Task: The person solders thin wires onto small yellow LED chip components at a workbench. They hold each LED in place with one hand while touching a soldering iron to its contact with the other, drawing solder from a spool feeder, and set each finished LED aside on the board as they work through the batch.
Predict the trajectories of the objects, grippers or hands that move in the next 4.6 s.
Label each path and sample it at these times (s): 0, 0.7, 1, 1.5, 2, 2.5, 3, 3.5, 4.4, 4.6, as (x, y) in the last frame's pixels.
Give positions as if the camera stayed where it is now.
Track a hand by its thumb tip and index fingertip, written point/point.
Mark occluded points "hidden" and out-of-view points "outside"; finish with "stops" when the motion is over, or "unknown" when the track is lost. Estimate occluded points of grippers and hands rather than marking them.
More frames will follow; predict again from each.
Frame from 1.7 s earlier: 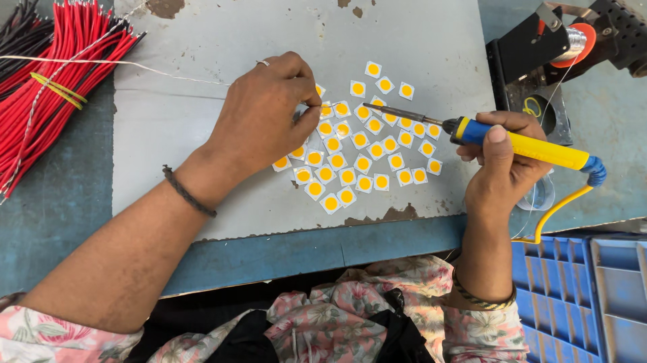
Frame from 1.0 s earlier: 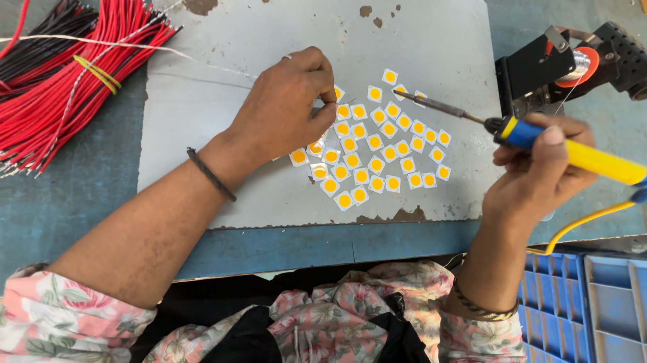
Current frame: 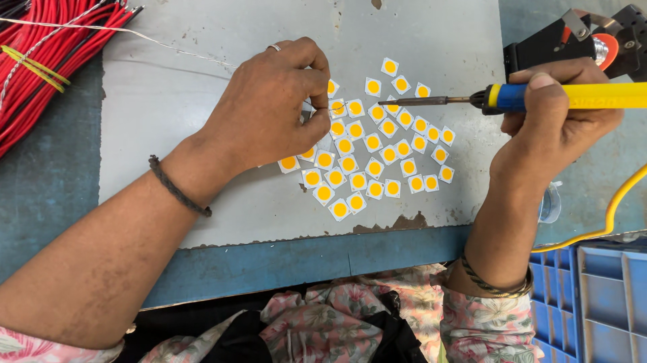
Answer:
yellow and blue soldering iron: (568, 97) (566, 98) (542, 93) (530, 91) (527, 90) (523, 90) stops
thin silver solder wire: (177, 49) (177, 49) (176, 49) (176, 48) (177, 46) (177, 46) (163, 38) (164, 40) (167, 41) (156, 36)
left hand: (319, 114)/(314, 111) (317, 113)/(312, 111) (318, 111)/(313, 107) (315, 118)/(308, 117) (313, 113)/(306, 112) (309, 113)/(302, 115) (306, 91)/(298, 91) (309, 90)/(302, 89) (310, 83)/(306, 83) (300, 86)/(294, 80)
right hand: (546, 77)/(525, 93) (542, 80)/(522, 90) (519, 74)/(497, 89) (504, 75)/(483, 89) (502, 71)/(480, 84) (498, 72)/(476, 86) (498, 75)/(478, 87) (496, 68)/(476, 79) stops

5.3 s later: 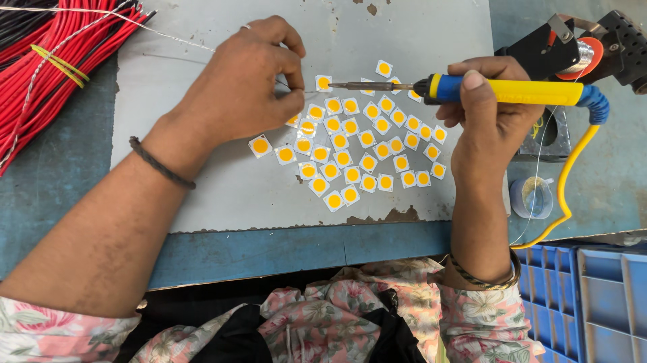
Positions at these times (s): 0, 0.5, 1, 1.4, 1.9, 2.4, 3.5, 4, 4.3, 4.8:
yellow and blue soldering iron: (500, 91) (484, 90) (485, 91) (525, 96) (503, 96) (552, 97) (532, 95) (528, 96) (523, 94) (549, 97)
thin silver solder wire: (164, 35) (161, 34) (163, 35) (180, 48) (180, 48) (183, 48) (197, 68) (194, 73) stops
left hand: (295, 96)/(292, 91) (288, 98)/(285, 95) (293, 96)/(289, 93) (305, 120)/(302, 110) (302, 121)/(299, 112) (314, 110)/(312, 98) (330, 119)/(329, 117) (324, 126)/(323, 124) (325, 125)/(323, 124) (316, 138)/(312, 131)
right hand: (474, 72)/(458, 81) (457, 74)/(443, 80) (461, 75)/(449, 80) (493, 86)/(474, 97) (473, 86)/(457, 94) (521, 84)/(498, 98) (505, 83)/(490, 91) (499, 86)/(484, 97) (495, 85)/(478, 97) (517, 91)/(497, 103)

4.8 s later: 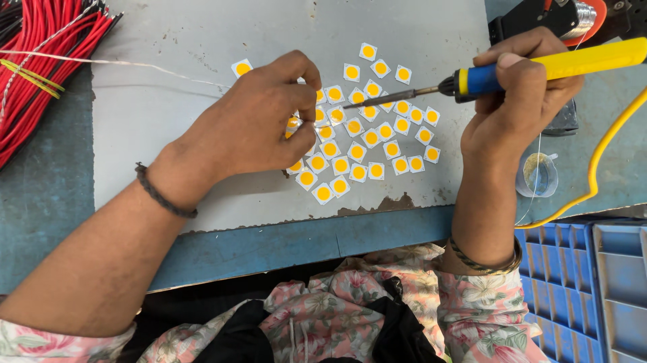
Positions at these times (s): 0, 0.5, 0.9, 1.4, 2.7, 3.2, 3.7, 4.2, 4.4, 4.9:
yellow and blue soldering iron: (548, 67) (526, 61) (536, 64) (529, 65) (523, 66) (525, 66) (514, 62) (507, 63) (510, 63) (513, 67)
thin silver solder wire: (177, 75) (175, 74) (176, 79) (178, 76) (177, 77) (177, 78) (164, 67) (164, 68) (163, 68) (156, 61)
left hand: (306, 130)/(302, 123) (311, 134)/(305, 130) (311, 138)/(311, 128) (311, 135)/(308, 128) (310, 133)/(303, 131) (312, 130)/(306, 127) (297, 118)/(293, 113) (300, 117)/(296, 112) (301, 117)/(299, 110) (292, 125)/(291, 115)
right hand: (513, 63)/(493, 78) (494, 52)/(481, 66) (504, 54)/(485, 67) (500, 59)/(484, 68) (492, 62)/(478, 74) (494, 64)/(481, 74) (481, 55)/(464, 69) (474, 56)/(456, 69) (479, 53)/(460, 67) (478, 68)/(459, 76)

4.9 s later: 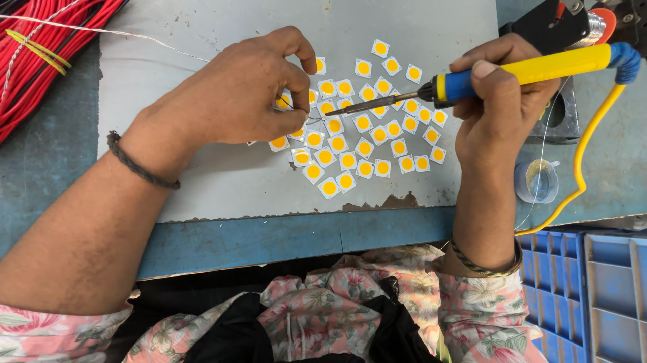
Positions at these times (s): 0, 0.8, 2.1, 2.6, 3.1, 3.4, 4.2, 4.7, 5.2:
yellow and blue soldering iron: (522, 73) (518, 72) (521, 72) (536, 70) (531, 69) (550, 73) (534, 70) (541, 70) (527, 80)
thin silver solder wire: (164, 44) (164, 47) (168, 50) (160, 46) (152, 47) (166, 61) (167, 65) stops
left hand: (298, 118)/(297, 109) (299, 120)/(299, 113) (305, 120)/(306, 113) (301, 103)/(303, 92) (297, 99)/(298, 91) (305, 127)/(307, 120) (310, 127)/(310, 118) (310, 126)/(308, 118) (306, 135)/(302, 130)
right hand: (487, 71)/(468, 79) (482, 70)/(465, 80) (488, 69)/(472, 77) (505, 61)/(489, 70) (500, 62)/(483, 70) (516, 73)/(494, 83) (501, 66)/(483, 83) (508, 67)/(487, 83) (495, 85)/(477, 90)

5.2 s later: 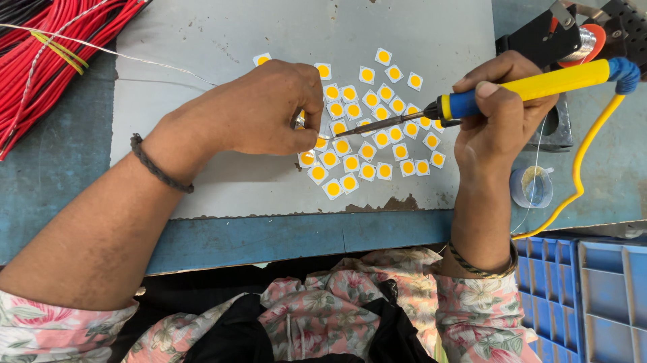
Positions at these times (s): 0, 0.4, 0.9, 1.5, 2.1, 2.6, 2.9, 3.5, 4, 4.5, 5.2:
yellow and blue soldering iron: (523, 90) (517, 91) (412, 86) (425, 90) (433, 89) (442, 90) (445, 89) (442, 90) (453, 93) stops
thin silver solder wire: (172, 68) (170, 68) (207, 91) (232, 107) (220, 79) (224, 78) (216, 58) (235, 54) (240, 58) stops
left hand: (309, 138)/(305, 134) (311, 140)/(306, 134) (248, 116)/(255, 101) (239, 105)/(241, 97) (231, 73)/(236, 75) (230, 72)/(248, 73) (223, 52)/(244, 55) (232, 62)/(241, 60) (240, 69)/(247, 65) (243, 70)/(256, 60) (242, 73)/(257, 60)
right hand: (493, 94)/(475, 99) (485, 93)/(475, 94) (387, 89)/(378, 99) (399, 91)/(386, 98) (409, 88)/(396, 83) (419, 83)/(407, 80) (423, 83)/(410, 79) (422, 83)/(411, 77) (430, 84)/(417, 80) (439, 85)/(423, 82) (435, 86)/(421, 81)

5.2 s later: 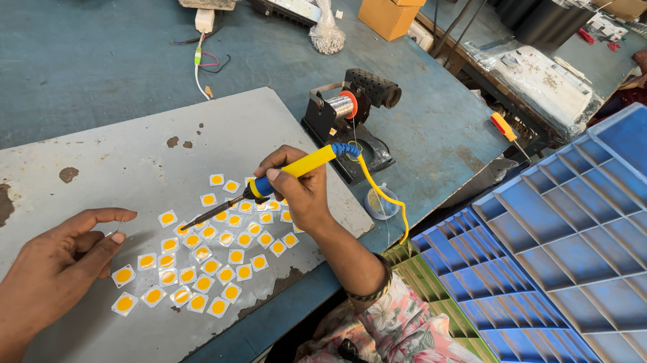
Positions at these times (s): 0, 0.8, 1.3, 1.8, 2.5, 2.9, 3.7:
thin silver solder wire: (117, 229) (125, 236) (120, 229) (114, 221) (108, 223) (115, 227) (86, 240)
left hand: (121, 241)/(133, 222) (123, 243)/(121, 244) (105, 241)/(101, 243) (105, 231)/(103, 231) (103, 232)/(102, 229) (108, 233)/(107, 232) (108, 236)/(103, 233)

